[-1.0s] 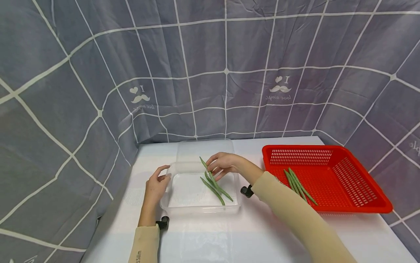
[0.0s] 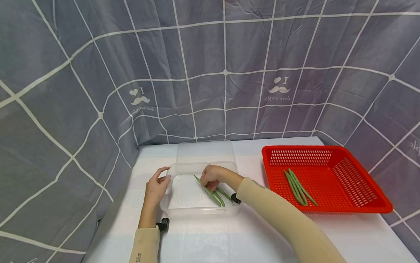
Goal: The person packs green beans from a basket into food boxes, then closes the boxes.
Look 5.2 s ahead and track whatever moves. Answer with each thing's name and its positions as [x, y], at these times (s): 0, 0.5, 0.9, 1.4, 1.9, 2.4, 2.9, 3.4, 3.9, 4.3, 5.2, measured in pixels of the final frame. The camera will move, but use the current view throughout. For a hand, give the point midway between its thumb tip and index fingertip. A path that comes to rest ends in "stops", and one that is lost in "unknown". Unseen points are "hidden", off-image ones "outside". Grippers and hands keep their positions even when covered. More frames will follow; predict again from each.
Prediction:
right hand: [200, 186] [200, 187] [198, 184] [202, 171] [217, 158] [232, 151] [244, 151] [257, 152] [273, 154] [286, 158] [300, 169]

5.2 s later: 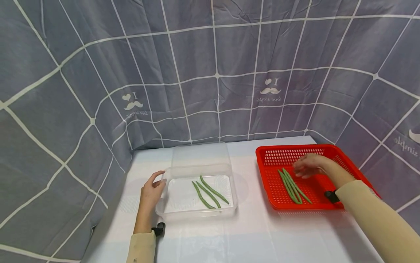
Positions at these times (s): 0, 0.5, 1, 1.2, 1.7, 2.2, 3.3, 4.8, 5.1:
green bean: [297, 188] [297, 188] [297, 188] [297, 188] [295, 187] [295, 185] [276, 168] [225, 167] [216, 170]
right hand: [293, 168] [293, 176] [290, 180] [290, 180] [289, 180] [290, 178] [269, 162] [217, 161] [209, 163]

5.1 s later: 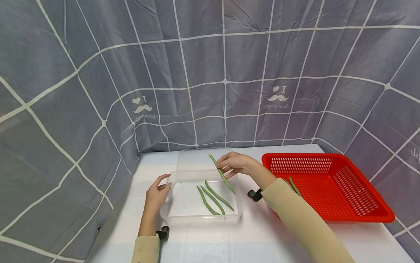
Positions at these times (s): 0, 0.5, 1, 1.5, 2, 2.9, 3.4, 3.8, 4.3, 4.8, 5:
green bean: [222, 175] [213, 183] [210, 192] [211, 196] stops
right hand: [214, 167] [205, 176] [202, 188] [204, 192] [205, 193] [205, 181] [218, 166] [231, 160] [245, 154] [257, 152] [261, 152]

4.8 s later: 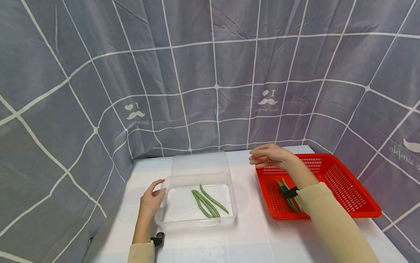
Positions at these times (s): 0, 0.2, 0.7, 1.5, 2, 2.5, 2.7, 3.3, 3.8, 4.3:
green bean: [291, 194] [291, 194] [291, 194] [291, 194] [291, 194] [291, 194] [292, 195] [291, 194] [286, 189] [279, 181]
right hand: [249, 154] [254, 154] [268, 157] [285, 169] [289, 183] [286, 188] [286, 188] [285, 186] [279, 178] [274, 169]

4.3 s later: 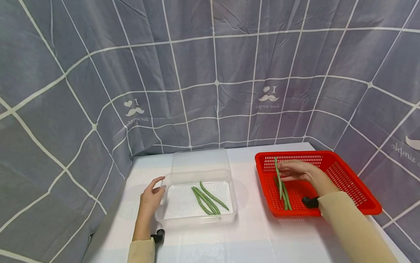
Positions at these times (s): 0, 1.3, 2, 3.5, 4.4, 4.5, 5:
green bean: [280, 179] [248, 165] [231, 167] [209, 189] [213, 200] stops
right hand: [275, 167] [242, 154] [224, 156] [201, 184] [207, 195] [207, 195] [204, 188]

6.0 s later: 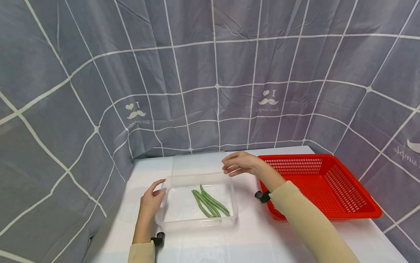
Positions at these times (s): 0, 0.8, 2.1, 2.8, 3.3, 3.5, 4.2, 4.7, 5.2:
green bean: [284, 190] [284, 190] [284, 190] [284, 190] [287, 193] [289, 193] [285, 184] [273, 176] [255, 170]
right hand: [222, 164] [253, 158] [281, 177] [281, 187] [282, 186] [281, 185] [274, 172] [263, 162] [246, 156]

